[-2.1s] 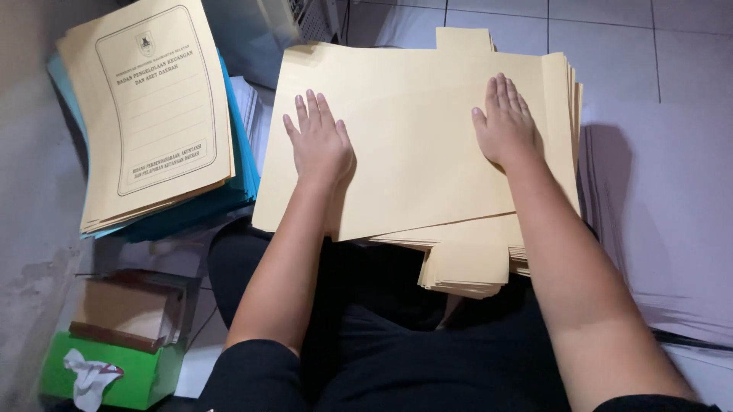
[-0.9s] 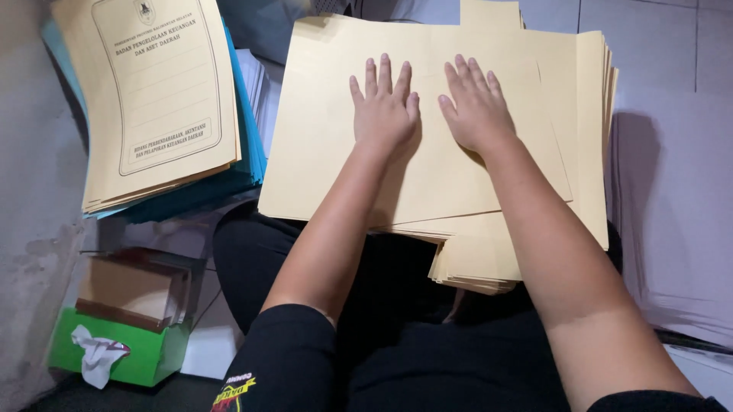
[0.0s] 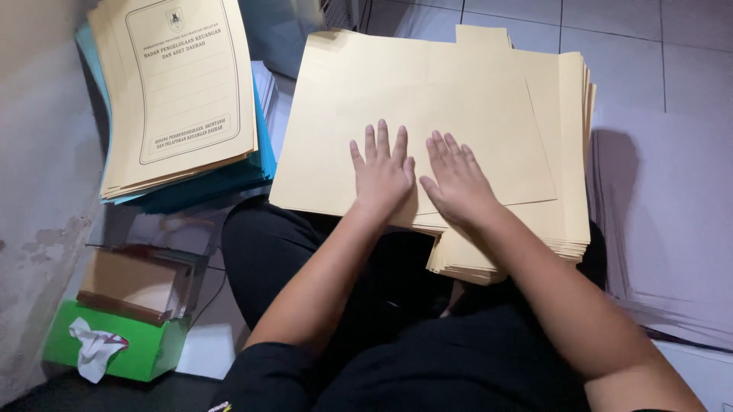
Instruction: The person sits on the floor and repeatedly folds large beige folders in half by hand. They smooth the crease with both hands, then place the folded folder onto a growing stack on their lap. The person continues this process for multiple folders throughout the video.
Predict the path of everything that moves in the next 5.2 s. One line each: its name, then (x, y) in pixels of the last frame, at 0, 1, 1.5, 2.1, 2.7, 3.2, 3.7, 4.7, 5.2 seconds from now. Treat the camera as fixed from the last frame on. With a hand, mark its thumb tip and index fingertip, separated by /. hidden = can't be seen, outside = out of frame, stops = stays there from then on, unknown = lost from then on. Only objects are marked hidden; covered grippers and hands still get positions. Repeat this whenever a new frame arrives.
beige paper folder: (442, 149) (440, 155) (451, 172) (509, 135) (344, 93) (174, 67) (168, 77) (167, 84) (167, 84)
beige paper folder: (332, 80) (332, 80) (332, 80) (332, 80) (332, 80) (332, 80) (332, 80) (430, 139) (435, 135)
left hand: (411, 159)/(401, 131) (366, 120)/(362, 104) (396, 274)/(402, 222) (372, 276)/(361, 292) (307, 202)/(331, 219) (190, 149)/(186, 147) (171, 155)/(171, 159) (448, 248)/(454, 187) (451, 245)/(461, 193)
right hand: (424, 176)/(433, 143) (510, 165)/(528, 139) (513, 206)/(536, 179) (519, 206)/(509, 166) (425, 132)/(414, 107) (377, 177)/(378, 173) (379, 174)/(377, 171) (475, 273)/(481, 229) (468, 208)/(475, 178)

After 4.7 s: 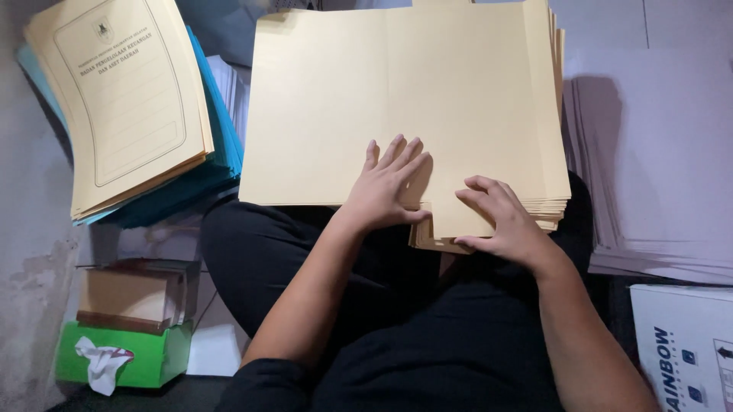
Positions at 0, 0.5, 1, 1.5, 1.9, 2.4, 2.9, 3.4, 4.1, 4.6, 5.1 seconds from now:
beige paper folder: (401, 109) (405, 75) (397, 82) (396, 85) (399, 100) (340, 99) (298, 108) (277, 115) (273, 108) (273, 94) (270, 93)
left hand: (428, 220)/(427, 156) (430, 217)/(435, 162) (423, 178)/(434, 164) (435, 188)/(432, 166) (440, 191)/(436, 168) (435, 186)/(431, 168) (401, 202)/(407, 179) (421, 198)/(434, 169) (424, 212)/(445, 182) stops
right hand: (458, 242)/(458, 196) (445, 176)/(448, 144) (436, 165)/(446, 134) (440, 162)/(451, 130) (452, 176)/(464, 144) (436, 191)/(421, 156) (414, 195)/(410, 162) (472, 181)/(499, 135) (447, 155)/(453, 121) (443, 132)/(453, 100) (441, 110)/(453, 82)

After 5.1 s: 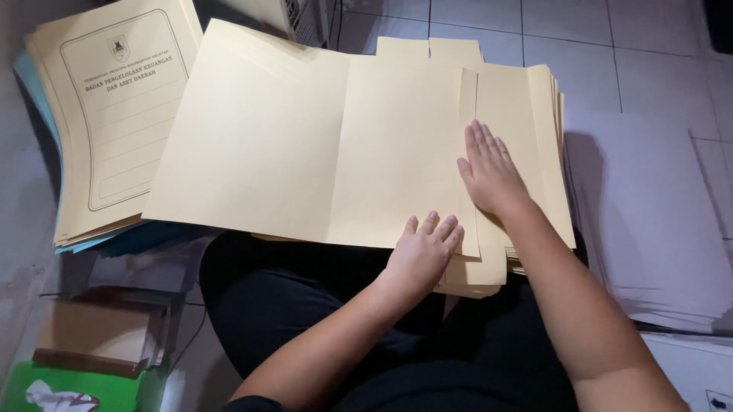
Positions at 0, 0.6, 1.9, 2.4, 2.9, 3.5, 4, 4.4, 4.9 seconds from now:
beige paper folder: (339, 149) (337, 149) (454, 161) (438, 173) (434, 171) (431, 172) (433, 170) (430, 172) (427, 172)
left hand: (437, 260)/(459, 229) (442, 266)/(460, 226) (338, 120)/(340, 115) (409, 180)/(394, 149) (390, 147)/(377, 118) (394, 142)/(362, 117) (400, 134)/(393, 109) (354, 161)/(330, 137) (399, 173)/(380, 147)
right hand: (458, 159)/(467, 134) (460, 103)/(467, 76) (546, 172)/(564, 162) (465, 185)/(484, 161) (415, 140)/(421, 114) (504, 191)/(519, 162) (421, 133)/(424, 104) (496, 155)/(509, 129) (462, 163)/(479, 136)

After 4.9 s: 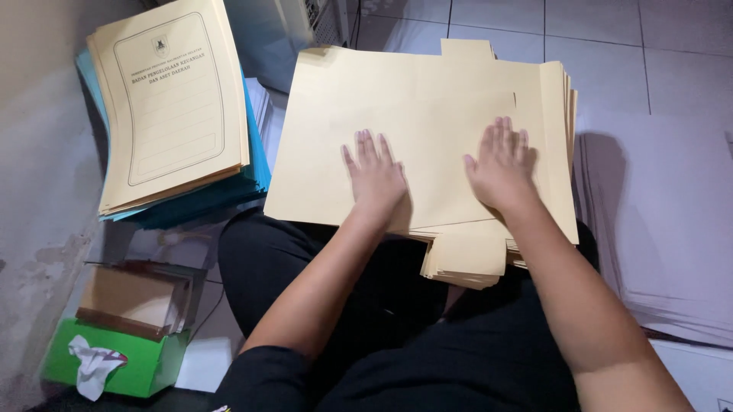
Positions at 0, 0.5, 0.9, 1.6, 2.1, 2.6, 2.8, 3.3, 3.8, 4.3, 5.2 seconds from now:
beige paper folder: (429, 162) (429, 158) (429, 164) (434, 161) (422, 163) (434, 160) (434, 162) (432, 165) (431, 171) (443, 155) (248, 129)
left hand: (400, 162)/(385, 137) (360, 112)/(350, 91) (341, 154)/(326, 131) (397, 138)/(390, 114) (332, 130)/(317, 110) (408, 202)/(402, 172) (383, 157)/(376, 132) (363, 120)/(350, 99) (374, 220)/(361, 183) (352, 211)/(355, 197) (249, 203)/(257, 198)
right hand: (463, 155)/(483, 129) (465, 109)/(478, 85) (495, 156)/(521, 132) (405, 144)/(412, 118) (488, 125)/(506, 103) (433, 201)/(456, 176) (443, 168)/(465, 144) (437, 121)/(450, 99) (508, 202)/(531, 184) (574, 222)/(603, 188) (387, 231)/(405, 177)

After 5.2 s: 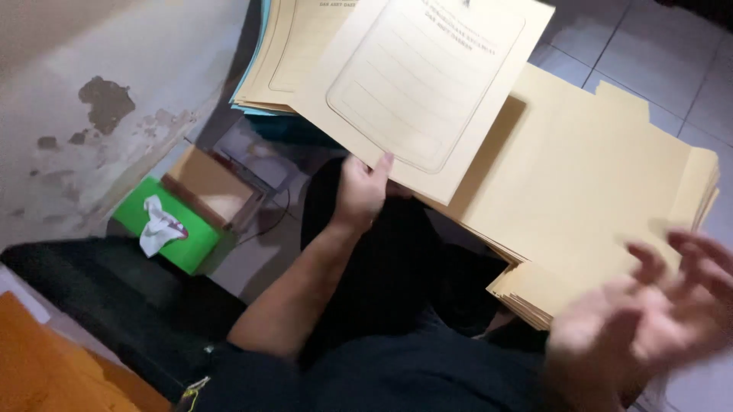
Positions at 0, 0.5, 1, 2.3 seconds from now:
beige paper folder: (418, 80) (322, 32) (344, 33) (344, 33)
left hand: (388, 148)/(388, 146) (327, 85)/(322, 90) (378, 112)/(387, 136) (514, 283)/(543, 231)

